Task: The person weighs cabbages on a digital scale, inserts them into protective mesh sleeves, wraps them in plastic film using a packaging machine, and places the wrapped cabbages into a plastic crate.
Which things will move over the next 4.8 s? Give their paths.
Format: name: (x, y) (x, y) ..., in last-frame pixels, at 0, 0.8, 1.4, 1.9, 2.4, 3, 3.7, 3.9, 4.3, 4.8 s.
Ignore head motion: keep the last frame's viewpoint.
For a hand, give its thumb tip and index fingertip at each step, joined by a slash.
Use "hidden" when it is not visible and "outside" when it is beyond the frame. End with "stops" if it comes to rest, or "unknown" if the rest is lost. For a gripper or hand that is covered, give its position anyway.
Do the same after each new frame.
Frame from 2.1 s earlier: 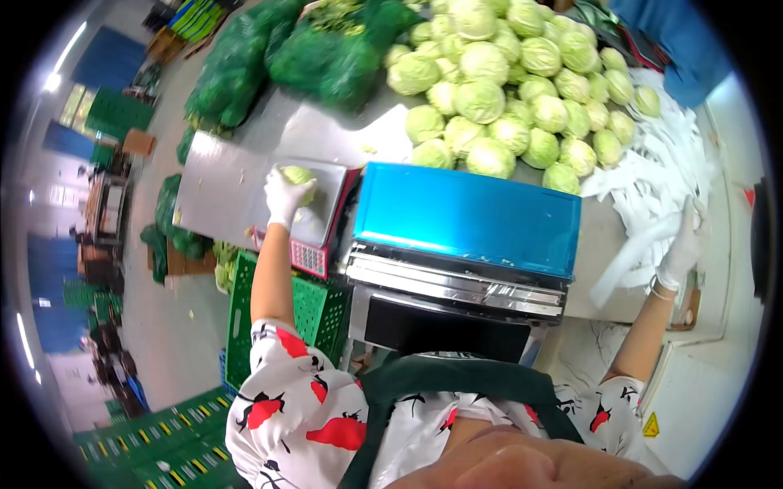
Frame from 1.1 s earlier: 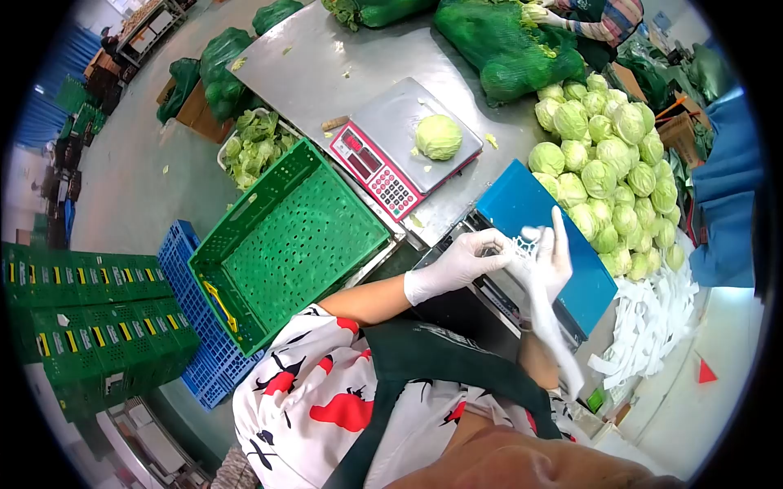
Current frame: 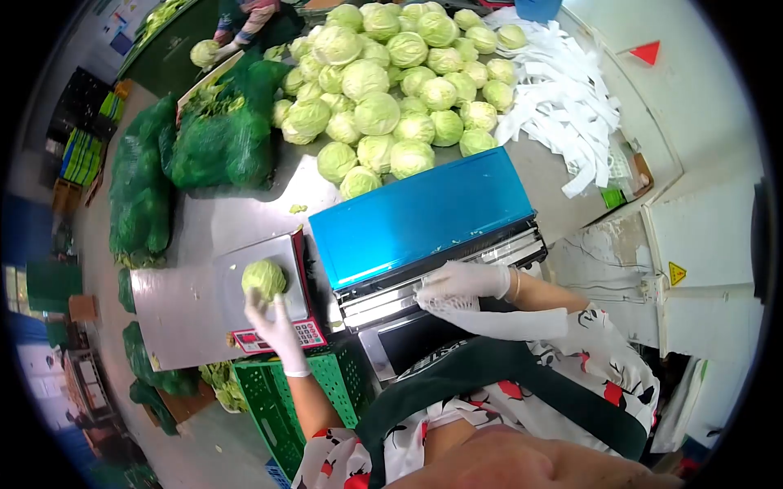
small green cabbage: (263, 280) (283, 263) (300, 248) (393, 232) (386, 226) (386, 226) (386, 226) (393, 224) (407, 237) (404, 228)
small green cabbage: (477, 143) (475, 140) (477, 152) (444, 209) (444, 209) (444, 209) (444, 209) (452, 202) (459, 216) (459, 216)
white foam mesh sleeve: (489, 320) (525, 175) (555, 189) (517, 261) (500, 290) (457, 314) (414, 207) (425, 213) (434, 226) (430, 221)
right hand: (423, 295)/(424, 304) (466, 153)/(485, 147) (492, 148)/(474, 144) (464, 193)/(464, 177) (457, 221)/(444, 226) (504, 282)/(506, 288) (457, 168)/(441, 174) (464, 184)/(449, 179) (473, 181)/(462, 166) (481, 191)/(489, 168)

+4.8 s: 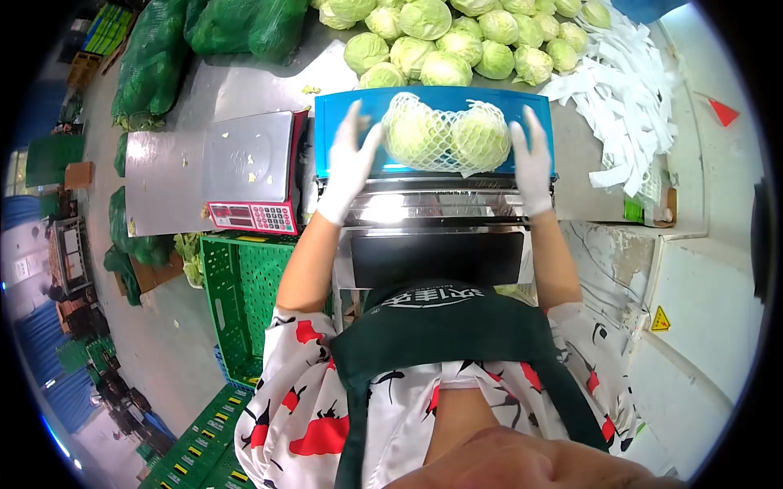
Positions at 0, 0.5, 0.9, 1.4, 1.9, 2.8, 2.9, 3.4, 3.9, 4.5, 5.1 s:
small green cabbage: (415, 133) (415, 133) (415, 133) (411, 116) (415, 273) (412, 288) (415, 291) (407, 325) (254, 281) (269, 255) hidden
small green cabbage: (478, 139) (478, 139) (478, 139) (472, 125) (475, 277) (468, 288) (469, 289) (476, 303) (319, 265) (297, 257) hidden
white foam mesh sleeve: (445, 137) (445, 137) (445, 137) (441, 123) (444, 274) (439, 287) (442, 289) (442, 315) (284, 273) (283, 256) hidden
clear plastic film sheet: hidden (428, 204) (450, 218) (442, 167) (442, 253) (440, 287) (444, 289) (451, 307) (297, 262) (285, 255) hidden
left hand: (380, 128)/(358, 106) (348, 212)/(312, 185) (358, 245)/(368, 229) (415, 144)/(390, 91) (405, 271)/(405, 264) (376, 295)/(383, 296) (400, 303)/(406, 301) (381, 300)/(420, 270) (236, 335)/(254, 285) (272, 249)/(282, 249) (389, 82)/(365, 65)
right hand: (512, 127)/(529, 110) (504, 198)/(512, 185) (568, 235)/(562, 216) (470, 155)/(489, 97) (482, 278)/(469, 257) (495, 295)/(495, 290) (482, 299)/(483, 297) (474, 256)/(442, 257) (308, 285)/(302, 234) (353, 267)/(357, 229) (565, 111)/(569, 99)

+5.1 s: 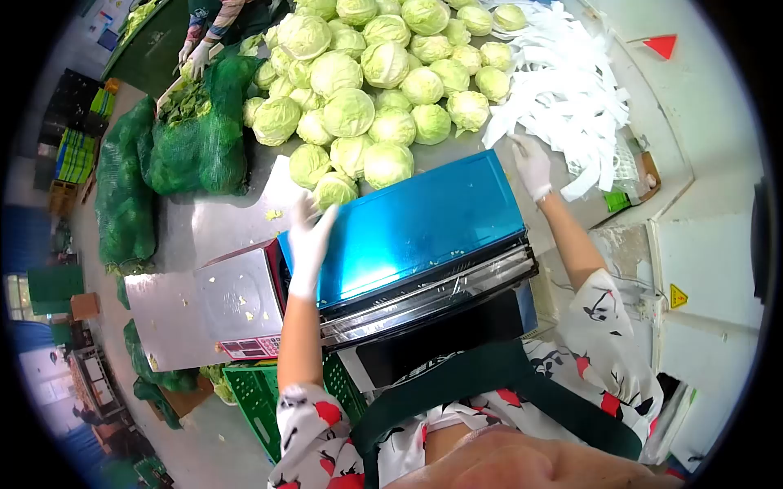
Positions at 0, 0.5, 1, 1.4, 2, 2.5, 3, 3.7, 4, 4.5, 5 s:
large green cabbage: (389, 165) (388, 161) (386, 162) (332, 175) (294, 299) (342, 302) (371, 307) (371, 312) (388, 310) (405, 325) (419, 334)
white foam mesh sleeve: hidden hidden hidden (550, 190) (428, 403) (449, 414) (463, 418) (597, 363) (541, 404) (494, 424) (500, 421)
left hand: (334, 208)/(307, 193) (405, 168)/(362, 160) (410, 158)/(366, 161) (338, 187)/(317, 161) (331, 323)/(266, 279) (389, 319)/(299, 280) (409, 324)/(330, 276) (388, 338)/(345, 272) (411, 333)/(358, 268) (425, 342)/(370, 282) (431, 349)/(397, 281)
right hand: (513, 150)/(513, 136) (501, 134)/(496, 127) (545, 102)/(540, 84) (608, 122)/(610, 104) (338, 321)/(324, 286) (401, 310)/(388, 301) (420, 314)/(412, 294) (489, 313)/(483, 308) (494, 328)/(499, 307) (446, 328)/(442, 305) (463, 317)/(461, 313)

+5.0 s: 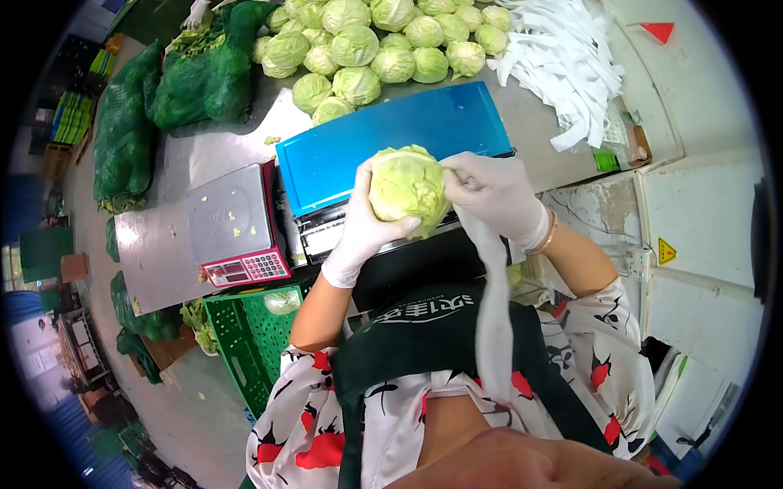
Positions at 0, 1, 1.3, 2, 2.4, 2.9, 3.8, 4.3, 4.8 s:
large green cabbage: (409, 188) (412, 196) (417, 193) (406, 205) (287, 189) (204, 231) (198, 269) (236, 228) (281, 265)
white foam mesh sleeve: (494, 306) (529, 312) (546, 331) (556, 305) (572, 297) (501, 253) (296, 231) (244, 220) (298, 239)
left hand: (420, 220)/(389, 156) (431, 225)/(390, 162) (429, 222)/(387, 160) (419, 233)/(388, 167) (312, 203)/(265, 174) (242, 218)/(212, 215) (273, 297)/(292, 289) (215, 256)/(223, 251) (253, 255)/(266, 233)
right hand: (452, 179)/(450, 174) (443, 217)/(444, 203) (467, 247)/(474, 240) (443, 231)/(445, 213) (531, 275)/(527, 269) (417, 191)/(403, 182) (261, 202)/(251, 207) (226, 198)/(239, 198) (249, 199)/(256, 210)

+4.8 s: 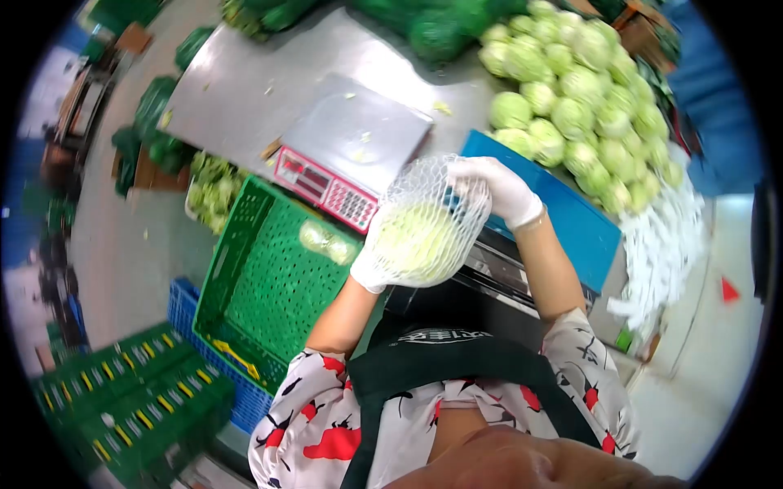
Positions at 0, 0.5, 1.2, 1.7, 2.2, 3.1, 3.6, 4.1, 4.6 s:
large green cabbage: (417, 241) (563, 238) (560, 233) (560, 233) (521, 318) (465, 340) (460, 367) (346, 278) (321, 281)
white foam mesh sleeve: (428, 222) (555, 227) (552, 223) (552, 223) (513, 314) (463, 339) (458, 367) (345, 278) (321, 281)
clear plastic film sheet: hidden hidden (500, 270) (544, 247) (506, 310) (460, 341) (456, 366) (345, 278) (321, 281)
left hand: (389, 203)/(424, 199) (544, 198)/(555, 179) (474, 251)/(474, 223) (543, 261)/(569, 182) (533, 320)/(524, 296) (436, 336)/(436, 337) (501, 315)/(508, 302) (333, 255)/(364, 254) (393, 151)/(381, 132)
right hand: (456, 165)/(448, 178) (571, 245)/(588, 224) (564, 293)/(572, 287) (587, 278)/(621, 231) (553, 320)/(539, 305) (512, 356)/(503, 366) (484, 337)/(469, 334) (611, 318)/(618, 311) (614, 295)/(616, 290)

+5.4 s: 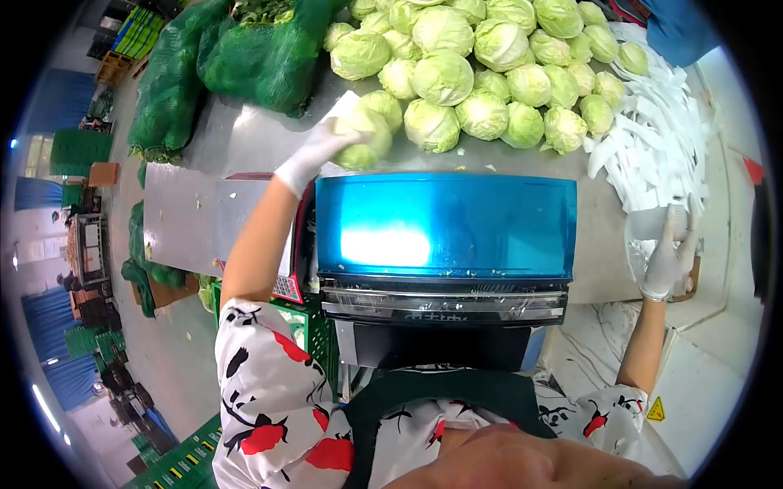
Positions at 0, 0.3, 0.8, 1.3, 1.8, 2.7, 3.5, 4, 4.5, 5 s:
pale green cabbage: (362, 139) (237, 191) (235, 236) (234, 245) (234, 245) (259, 239) (443, 199) (434, 200) (434, 200) (411, 176)
white foam mesh sleeve: (641, 230) (603, 242) (609, 270) (407, 357) (332, 385) (258, 236) (440, 192) (434, 205) (434, 205) (411, 173)
clear plastic film sheet: hidden hidden hidden hidden hidden hidden hidden (423, 278) (392, 363) (413, 227)
left hand: (367, 135)/(360, 124) (243, 190)/(219, 184) (239, 235)/(218, 233) (311, 324)/(274, 287) (244, 341)/(260, 333) (228, 252)/(239, 240) (369, 173)/(354, 145) (344, 266)/(314, 239) (278, 362)/(289, 358) (403, 218)/(386, 148)
right hand: (671, 209)/(686, 195) (659, 197)/(668, 185) (587, 174)/(576, 168) (318, 314)/(312, 303) (283, 368)/(285, 366) (225, 216)/(247, 217) (430, 210)/(458, 174) (527, 265)/(557, 255) (539, 397)/(534, 398) (420, 204)/(427, 142)

